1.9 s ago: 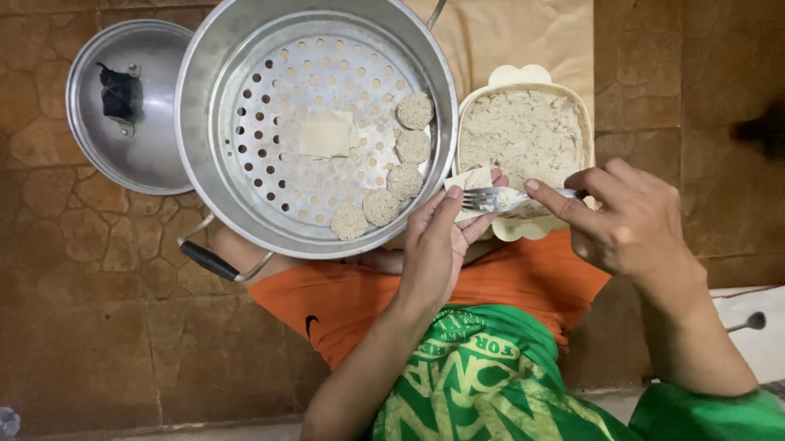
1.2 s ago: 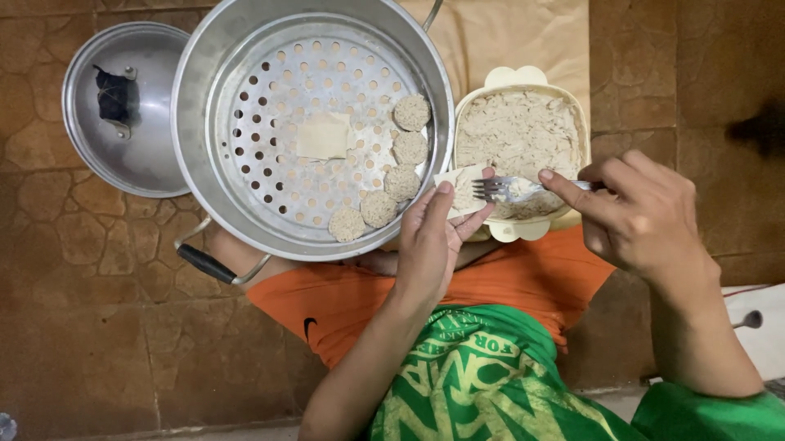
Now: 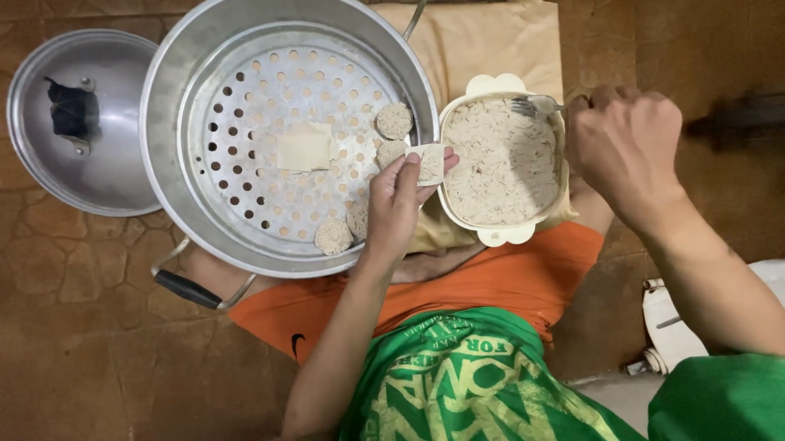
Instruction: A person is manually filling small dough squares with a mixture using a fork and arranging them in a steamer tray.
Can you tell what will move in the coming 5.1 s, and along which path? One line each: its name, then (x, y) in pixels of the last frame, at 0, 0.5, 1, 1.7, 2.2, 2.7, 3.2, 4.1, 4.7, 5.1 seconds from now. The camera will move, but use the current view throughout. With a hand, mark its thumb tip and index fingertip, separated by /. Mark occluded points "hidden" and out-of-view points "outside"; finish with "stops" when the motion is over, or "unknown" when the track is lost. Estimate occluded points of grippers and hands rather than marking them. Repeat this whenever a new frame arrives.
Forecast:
metal fork: (552, 107) (595, 125) (565, 137) (561, 132) (558, 132) (559, 123) (558, 124) (555, 119) (555, 112) (552, 104)
right hand: (571, 107)/(595, 120) (630, 127)/(679, 148) (602, 147)/(609, 170) (594, 133)/(629, 151) (580, 138)/(620, 171) (579, 129)/(599, 144) (581, 129)/(615, 157) (580, 124)/(608, 146) (571, 116)/(596, 138) (578, 101)/(599, 117)

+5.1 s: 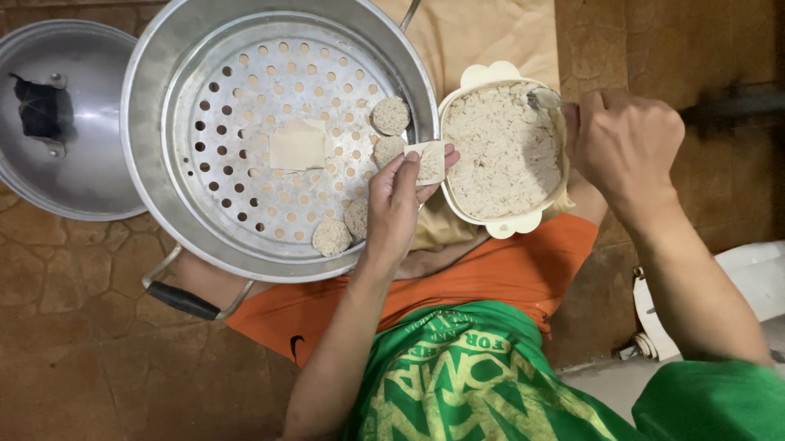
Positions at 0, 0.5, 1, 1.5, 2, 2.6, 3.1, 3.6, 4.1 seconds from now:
metal fork: (554, 102) (552, 102) (543, 100) (538, 104) (498, 168) (512, 194) (523, 191) (540, 188) (528, 193)
small dough square: (426, 163) (427, 164) (425, 164) (423, 163) (453, 181) (484, 223) (483, 224) (469, 203) (471, 203)
left hand: (414, 159)/(441, 148) (414, 161)/(441, 148) (413, 161)/(441, 148) (411, 160)/(439, 149) (429, 172)/(454, 178) (471, 204)/(501, 210) (472, 201)/(505, 212) (453, 189)/(475, 189) (454, 188)/(469, 220)
right hand: (580, 98)/(601, 115) (576, 91)/(602, 109) (559, 93)/(587, 101) (568, 95)/(582, 101) (552, 188)/(509, 164) (557, 194)/(520, 186) (571, 186)/(533, 178) (587, 191)/(559, 178) (589, 176)/(544, 175)

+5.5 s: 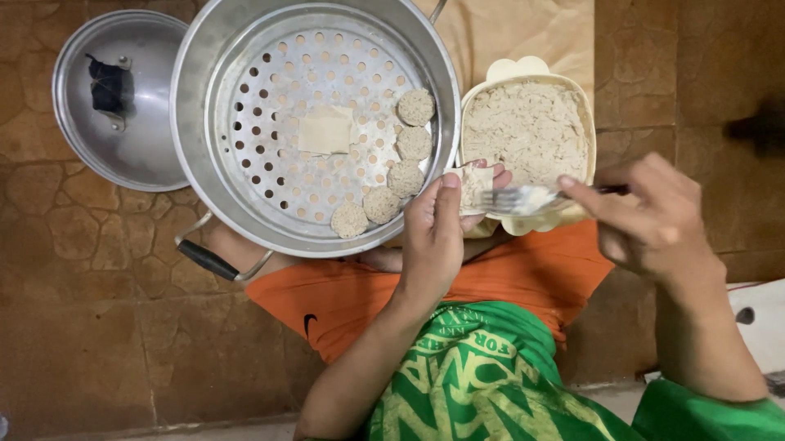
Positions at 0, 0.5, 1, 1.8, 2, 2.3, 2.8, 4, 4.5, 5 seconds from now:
metal fork: (546, 196) (535, 190) (545, 167) (547, 190) (541, 189) (550, 186) (547, 190) (565, 188) (549, 196) (548, 189)
small dough square: (473, 190) (480, 197) (483, 197) (481, 199) (483, 200) (487, 200) (485, 198) (478, 193) (483, 195) (477, 190)
left hand: (455, 180)/(481, 160) (460, 186)/(466, 223) (466, 189)/(485, 214) (466, 185)/(497, 176) (468, 188)/(480, 223) (469, 186)/(487, 217) (467, 187)/(483, 218) (454, 182)/(472, 212) (460, 186)/(471, 221) (454, 185)/(482, 155)
right hand: (599, 201)/(565, 182) (597, 193)/(550, 177) (604, 172)/(568, 155) (612, 187)/(568, 173) (610, 181)/(558, 171) (613, 183)/(577, 171) (612, 186)/(568, 176) (615, 184)/(592, 176) (623, 194)/(567, 180) (611, 191)/(570, 176)

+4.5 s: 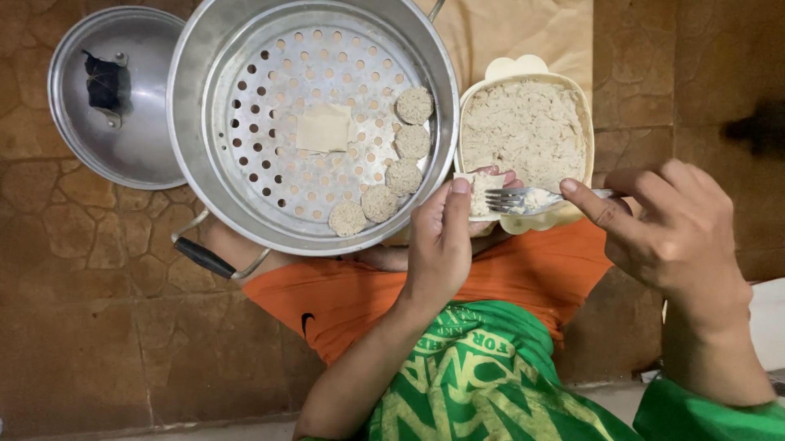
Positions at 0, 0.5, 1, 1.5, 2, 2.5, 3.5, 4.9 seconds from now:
metal fork: (548, 197) (548, 190) (545, 175) (533, 189) (531, 186) (538, 184) (534, 193) (613, 153)
small dough square: (482, 196) (476, 191) (479, 197) (477, 204) (482, 203) (476, 192) (470, 190) (455, 160)
left hand: (459, 187)/(470, 222) (453, 186)/(481, 155) (456, 189)/(471, 219) (457, 190)/(493, 175) (460, 188)/(466, 224) (466, 183)/(488, 163) (455, 179)/(480, 158) (447, 154)/(470, 137)
right hand: (622, 194)/(567, 181) (611, 191)/(570, 177) (607, 176)/(569, 160) (602, 163)/(555, 169) (596, 177)/(552, 168) (605, 182)/(564, 165) (603, 193)/(551, 173) (671, 161)/(687, 180)

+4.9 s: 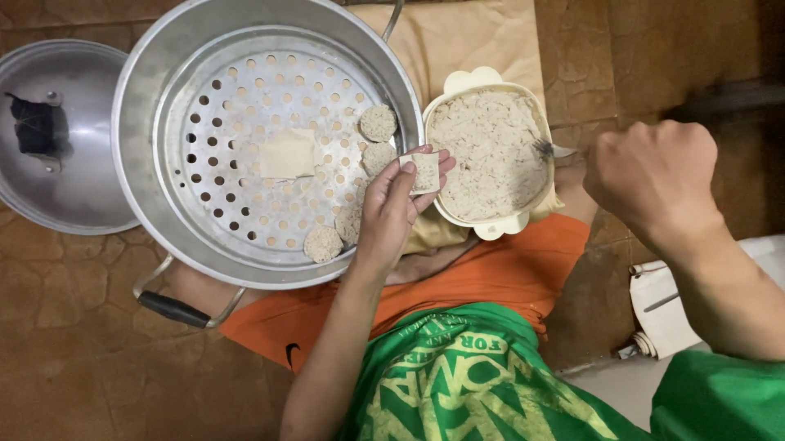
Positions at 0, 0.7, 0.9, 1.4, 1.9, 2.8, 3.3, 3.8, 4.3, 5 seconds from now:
metal fork: (567, 152) (561, 158) (561, 156) (556, 162) (553, 163) (561, 146) (566, 132) (575, 130) (552, 140) (567, 135)
right hand: (618, 156)/(634, 173) (601, 159)/(623, 185) (586, 153)/(611, 179) (594, 169)/(600, 172) (570, 162)/(595, 174) (593, 154)/(594, 151) (601, 144)/(606, 152) (615, 145)/(620, 156) (586, 141)/(589, 151) (592, 132)/(604, 116)

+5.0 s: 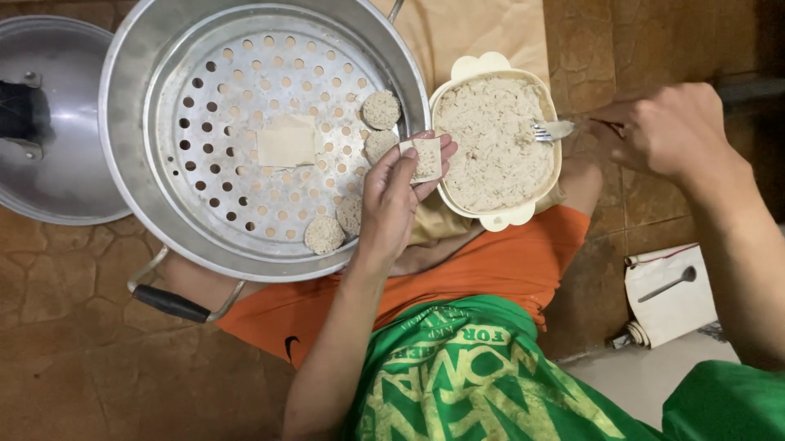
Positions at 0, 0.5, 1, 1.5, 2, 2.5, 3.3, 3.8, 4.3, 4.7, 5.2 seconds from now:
metal fork: (574, 126) (562, 143) (555, 156) (569, 156) (529, 182) (538, 194) (545, 194) (559, 190) (545, 197) (538, 188) (534, 191)
small dough square: (422, 159) (421, 160) (420, 160) (429, 165) (481, 192) (502, 220) (482, 197) (480, 195) (485, 198) (478, 194) (473, 194)
left hand: (414, 155)/(434, 135) (413, 157)/(433, 136) (412, 157)/(431, 135) (411, 157)/(437, 142) (465, 180)/(487, 175) (500, 198)/(522, 200) (472, 185)/(495, 170) (467, 181)/(493, 167) (471, 186)/(497, 170) (466, 184)/(488, 162) (464, 184)/(484, 158)
right hand: (600, 123)/(613, 107) (592, 134)/(597, 133) (572, 151)/(590, 145) (593, 155)/(593, 153) (572, 190)/(533, 177) (575, 185)/(544, 183) (601, 193)/(559, 181) (609, 199)/(576, 177) (600, 194)/(560, 179) (594, 192)/(557, 175) (597, 192)/(551, 176)

